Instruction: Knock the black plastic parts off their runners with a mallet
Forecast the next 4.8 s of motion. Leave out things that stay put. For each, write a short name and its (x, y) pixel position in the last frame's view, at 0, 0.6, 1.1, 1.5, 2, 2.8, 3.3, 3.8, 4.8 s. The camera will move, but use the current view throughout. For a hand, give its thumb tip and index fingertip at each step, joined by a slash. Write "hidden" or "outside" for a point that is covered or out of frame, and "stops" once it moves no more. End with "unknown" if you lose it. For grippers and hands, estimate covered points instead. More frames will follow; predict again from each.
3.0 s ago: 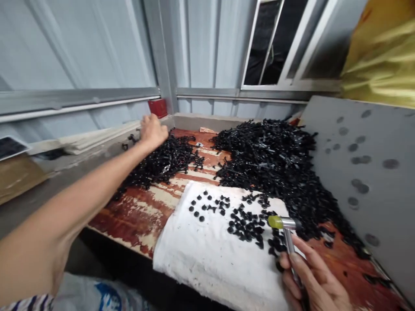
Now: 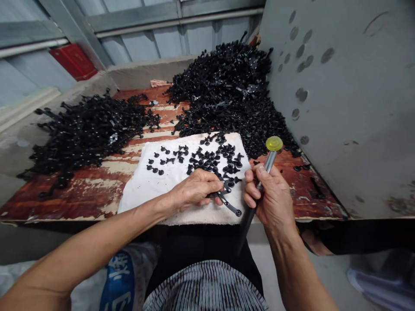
yellow-tipped mallet: (257, 192) (257, 193) (257, 191) (257, 191) (275, 195) (263, 201) (271, 211) (229, 211) (226, 202)
black plastic frame with arms: (221, 194) (222, 194) (222, 194) (223, 194) (221, 193) (222, 195) (231, 214) (205, 200) (176, 175)
left hand: (224, 184)/(223, 194) (224, 184)/(224, 193) (223, 184)/(224, 193) (224, 184)/(222, 192) (224, 185)/(220, 194) (224, 188)/(221, 195) (229, 204)/(225, 218) (196, 197)/(196, 192) (179, 173)/(173, 175)
right hand: (255, 165)/(257, 172) (256, 165)/(258, 171) (256, 166)/(257, 173) (256, 165)/(255, 171) (270, 197)/(257, 168) (275, 201)/(253, 172) (247, 194)/(244, 184) (207, 185)/(223, 192) (212, 176)/(219, 186)

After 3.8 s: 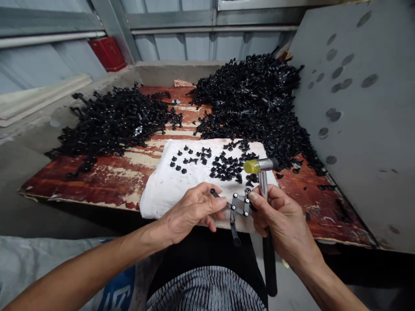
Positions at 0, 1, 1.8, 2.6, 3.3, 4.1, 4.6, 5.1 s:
yellow-tipped mallet: (267, 220) (259, 210) (259, 210) (260, 209) (259, 209) (256, 187) (243, 193) (264, 203)
black plastic frame with arms: (239, 205) (202, 175) (202, 176) stops
left hand: (235, 201)/(226, 195) (204, 173)/(200, 174) (204, 172)/(199, 174) (203, 172)/(198, 173) (204, 172)/(200, 171) (205, 174)/(200, 172) (205, 175)/(200, 174) (206, 170)/(201, 176)
right hand: (247, 190)/(255, 199) (247, 182)/(249, 193) (246, 183)/(249, 194) (247, 183)/(249, 194) (247, 184)/(248, 194) (245, 180)/(227, 155) (242, 183)/(223, 165) (248, 177)/(245, 161)

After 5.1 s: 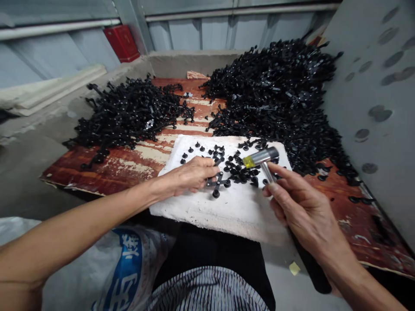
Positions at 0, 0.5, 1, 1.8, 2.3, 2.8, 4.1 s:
yellow-tipped mallet: (287, 214) (288, 216) (287, 216) (287, 216) (270, 190) (280, 186) (253, 211)
black plastic frame with arms: (217, 179) (218, 181) (218, 181) (217, 182) (216, 182) (217, 182) (184, 189)
left hand: (220, 170)/(214, 177) (226, 172)/(214, 178) (226, 172)/(215, 177) (223, 174)/(213, 179) (221, 175)/(213, 176) (222, 177)/(213, 177) (193, 179)/(185, 190)
right hand: (269, 183)/(265, 164) (271, 183)/(267, 167) (272, 184)/(268, 168) (270, 185)/(266, 168) (262, 178)/(246, 156) (264, 176)/(246, 152) (234, 185)/(230, 173)

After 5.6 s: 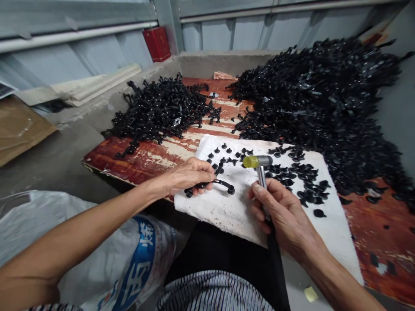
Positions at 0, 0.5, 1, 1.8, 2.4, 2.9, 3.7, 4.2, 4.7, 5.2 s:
yellow-tipped mallet: (269, 223) (270, 222) (271, 222) (271, 220) (271, 220) (271, 219) (256, 193) (274, 185) (265, 192) (350, 220)
left hand: (218, 178)/(212, 181) (218, 180)/(213, 181) (217, 179)/(214, 181) (221, 178)/(212, 181) (219, 176)/(212, 181) (218, 177)/(213, 182) (214, 177)/(208, 180) (213, 178)/(210, 181) (216, 181)/(211, 186) (156, 65)/(155, 66)
right hand: (250, 183)/(253, 194) (253, 184)/(256, 195) (253, 183)/(256, 194) (255, 183)/(254, 195) (256, 183)/(255, 195) (256, 183)/(254, 195) (253, 180)/(234, 156) (259, 178)/(237, 152) (251, 180)/(236, 160) (353, 209)/(342, 198)

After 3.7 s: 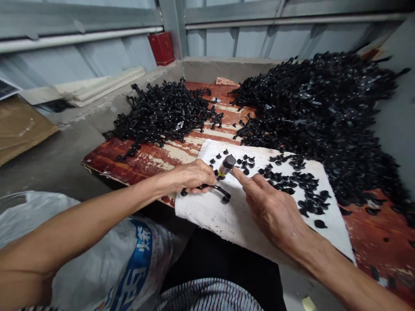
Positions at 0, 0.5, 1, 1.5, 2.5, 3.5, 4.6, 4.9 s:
yellow-tipped mallet: (259, 203) (278, 197) (268, 202) (352, 234) (370, 264) (363, 264) (362, 258) (363, 258)
black plastic frame with arms: (206, 186) (206, 187) (213, 191) hidden hidden hidden hidden hidden
left hand: (216, 184)/(210, 187) (215, 185)/(212, 188) (218, 188)/(213, 193) (162, 72)/(161, 72) (284, 201)/(290, 194) (257, 180)/(261, 181) (231, 165)/(238, 168) (233, 164)/(235, 169)
right hand: (256, 190)/(237, 165) (263, 188)/(241, 161) (254, 189)/(239, 168) (356, 224)/(344, 211) (369, 227)/(364, 219) (359, 226)/(361, 217) (356, 225)/(362, 220) (353, 224)/(360, 221)

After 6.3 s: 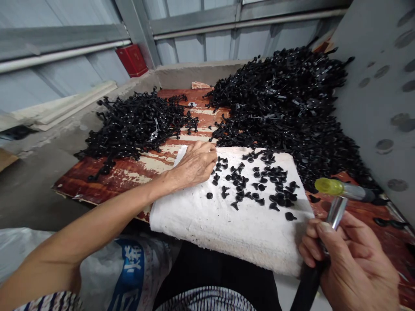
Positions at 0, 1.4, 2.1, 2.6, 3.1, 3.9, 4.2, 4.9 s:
left hand: (211, 162)/(213, 166) (213, 166)/(213, 173) (206, 188)/(216, 191) (204, 195)/(220, 189) (205, 204)/(222, 196) (241, 216)/(243, 205) (225, 194)/(230, 186) (235, 175)/(240, 171)
right hand: (313, 216)/(320, 209) (313, 218)/(326, 209) (311, 218)/(326, 212) (309, 220)/(327, 215) unknown

